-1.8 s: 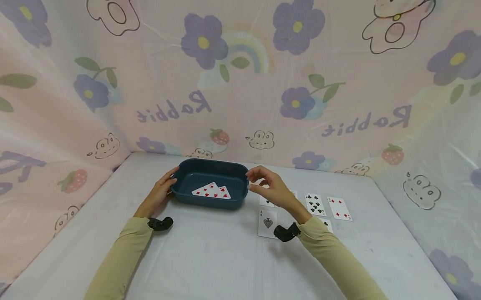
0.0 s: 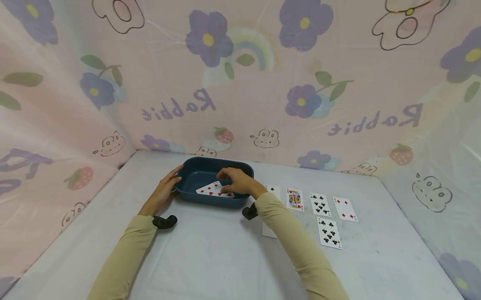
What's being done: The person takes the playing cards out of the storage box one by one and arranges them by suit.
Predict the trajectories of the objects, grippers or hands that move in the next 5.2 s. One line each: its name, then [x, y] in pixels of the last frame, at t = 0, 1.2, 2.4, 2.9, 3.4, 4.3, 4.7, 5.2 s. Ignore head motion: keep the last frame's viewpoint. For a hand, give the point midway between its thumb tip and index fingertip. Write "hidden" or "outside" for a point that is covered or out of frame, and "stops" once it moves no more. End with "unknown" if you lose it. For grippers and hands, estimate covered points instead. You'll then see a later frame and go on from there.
five of hearts playing card: [221, 192] [217, 190] [217, 191] [218, 190] [218, 186] [216, 180] [216, 178] [216, 174]
right hand: [221, 185] [215, 188] [221, 192] [220, 190] [219, 185] [221, 175] [222, 174] [223, 168]

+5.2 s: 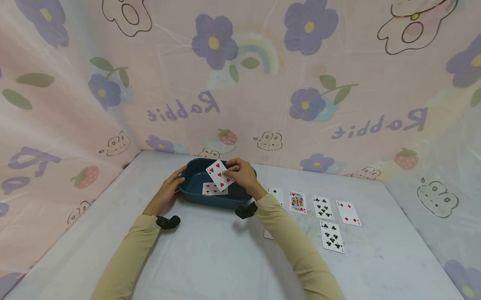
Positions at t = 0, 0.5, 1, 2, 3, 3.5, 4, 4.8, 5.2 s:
five of hearts playing card: [219, 175] [225, 173] [233, 172] [255, 176] [281, 190] [296, 203] [301, 214] [303, 225] [304, 227]
right hand: [226, 170] [232, 170] [241, 169] [266, 176] [291, 191] [305, 203] [313, 214] [314, 224] [312, 227]

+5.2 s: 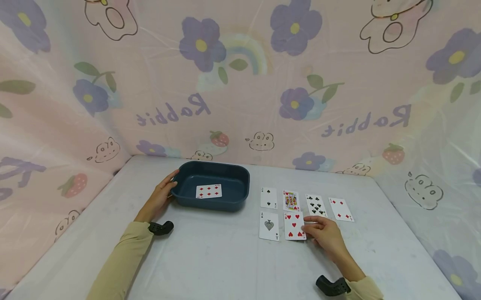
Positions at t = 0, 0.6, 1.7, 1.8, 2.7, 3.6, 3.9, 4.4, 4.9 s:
right hand: [306, 225] [308, 227] [280, 202] [277, 201] [248, 187] [232, 183] [226, 181] [217, 180] [212, 183]

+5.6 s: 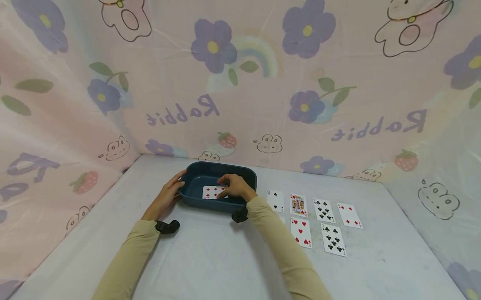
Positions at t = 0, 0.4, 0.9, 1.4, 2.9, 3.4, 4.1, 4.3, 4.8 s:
six of diamonds playing card: [215, 193] [215, 192] [216, 191] [216, 191] [215, 181] [220, 177] [231, 175] [236, 177] [254, 183]
right hand: [219, 191] [220, 191] [221, 192] [221, 190] [222, 180] [227, 176] [241, 176] [246, 177] [265, 184]

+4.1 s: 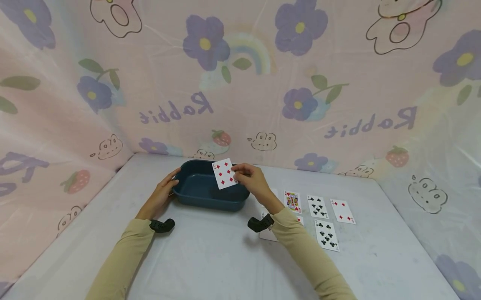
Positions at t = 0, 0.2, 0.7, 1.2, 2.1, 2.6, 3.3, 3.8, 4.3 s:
six of diamonds playing card: [225, 173] [230, 175] [248, 180] [271, 189] [308, 205] [323, 211] [347, 221] [355, 233] [354, 237]
right hand: [235, 174] [240, 175] [259, 181] [284, 191] [322, 208] [336, 216] [359, 224] [367, 235] [370, 239]

